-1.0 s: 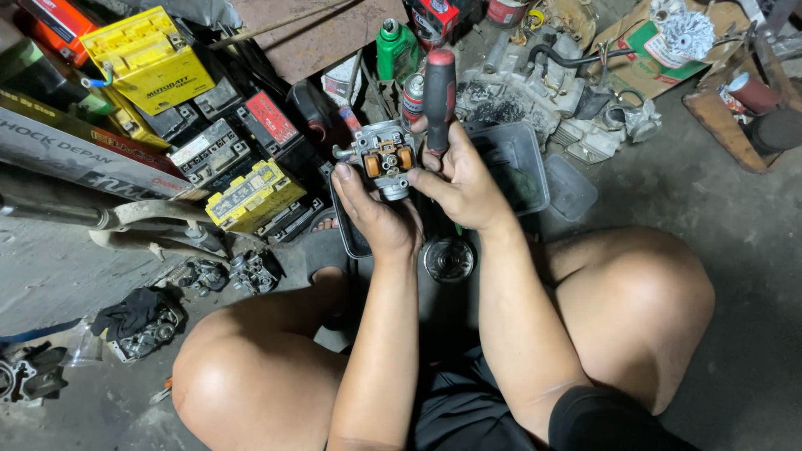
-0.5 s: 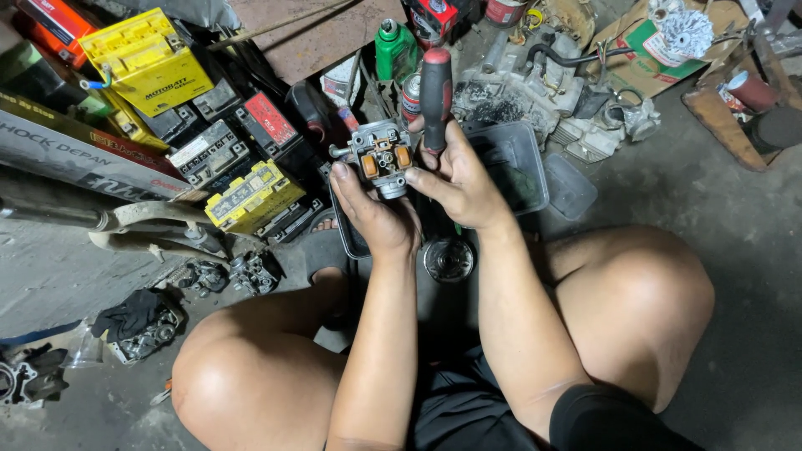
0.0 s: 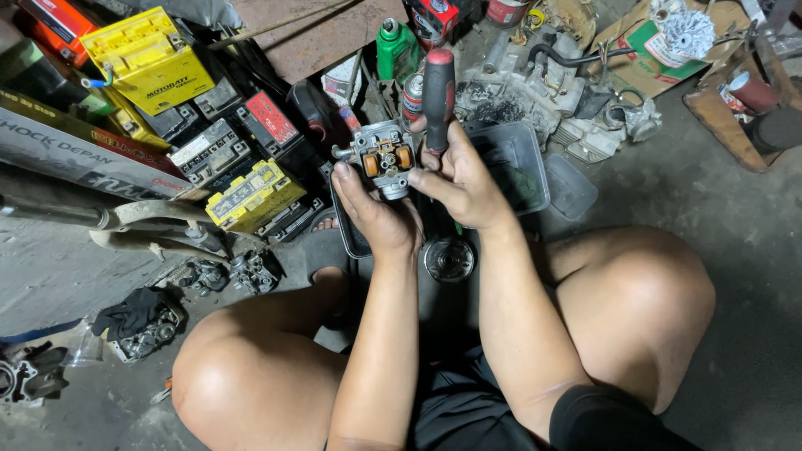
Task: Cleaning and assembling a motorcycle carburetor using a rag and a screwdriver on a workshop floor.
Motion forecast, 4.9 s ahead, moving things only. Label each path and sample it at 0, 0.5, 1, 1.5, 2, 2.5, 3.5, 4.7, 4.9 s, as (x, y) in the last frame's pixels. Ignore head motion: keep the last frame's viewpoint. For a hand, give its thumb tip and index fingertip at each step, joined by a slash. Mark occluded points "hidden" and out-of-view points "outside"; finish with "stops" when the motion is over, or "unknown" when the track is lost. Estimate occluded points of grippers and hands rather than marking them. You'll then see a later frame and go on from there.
silver carburetor with orange floats: (386, 159) (386, 159) (386, 160) (383, 159) (377, 166) (372, 153) (372, 151) (364, 155) (366, 156)
red and black screwdriver: (437, 115) (439, 116) (437, 116) (436, 115) (458, 117) (521, 102) (424, 182) hidden hidden
left hand: (334, 164)/(358, 163) (332, 161)/(358, 163) (334, 164)/(357, 162) (334, 162)/(356, 154) (309, 149)/(368, 135) (312, 145)/(342, 123) (327, 148)/(346, 133) (311, 148)/(342, 130) (309, 148)/(339, 128)
right hand: (411, 173)/(415, 126) (411, 172)/(414, 126) (415, 166)/(413, 126) (407, 173)/(411, 126) (484, 125)/(432, 117) (550, 105)/(500, 106) (419, 189)/(425, 177) (435, 211)/(437, 198) (435, 207)/(436, 195)

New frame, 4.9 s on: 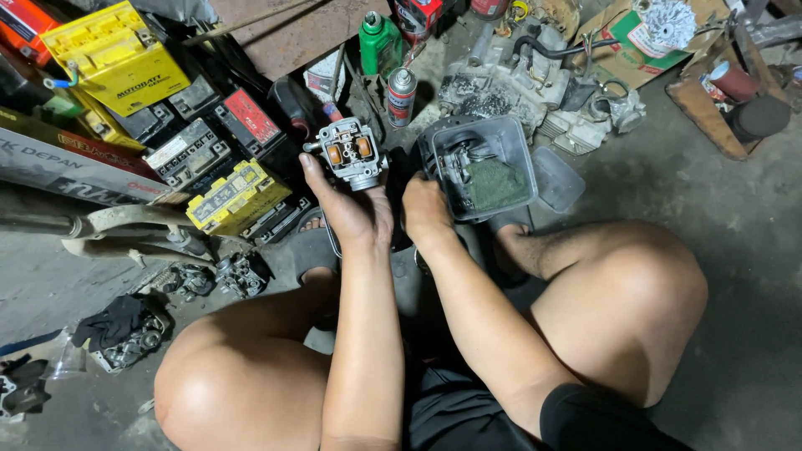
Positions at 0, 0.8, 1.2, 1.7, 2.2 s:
silver carburetor with orange floats: (351, 153) (371, 151) (365, 151) (362, 161) (365, 181)
left hand: (292, 146)/(322, 124) (322, 164)/(327, 153) (318, 163)/(328, 159) (299, 182)/(317, 152) (302, 188)/(324, 134)
right hand: (423, 202)/(424, 190) (387, 173)/(381, 114) (388, 164)/(377, 120) (415, 143)/(380, 133) (420, 151)/(394, 173)

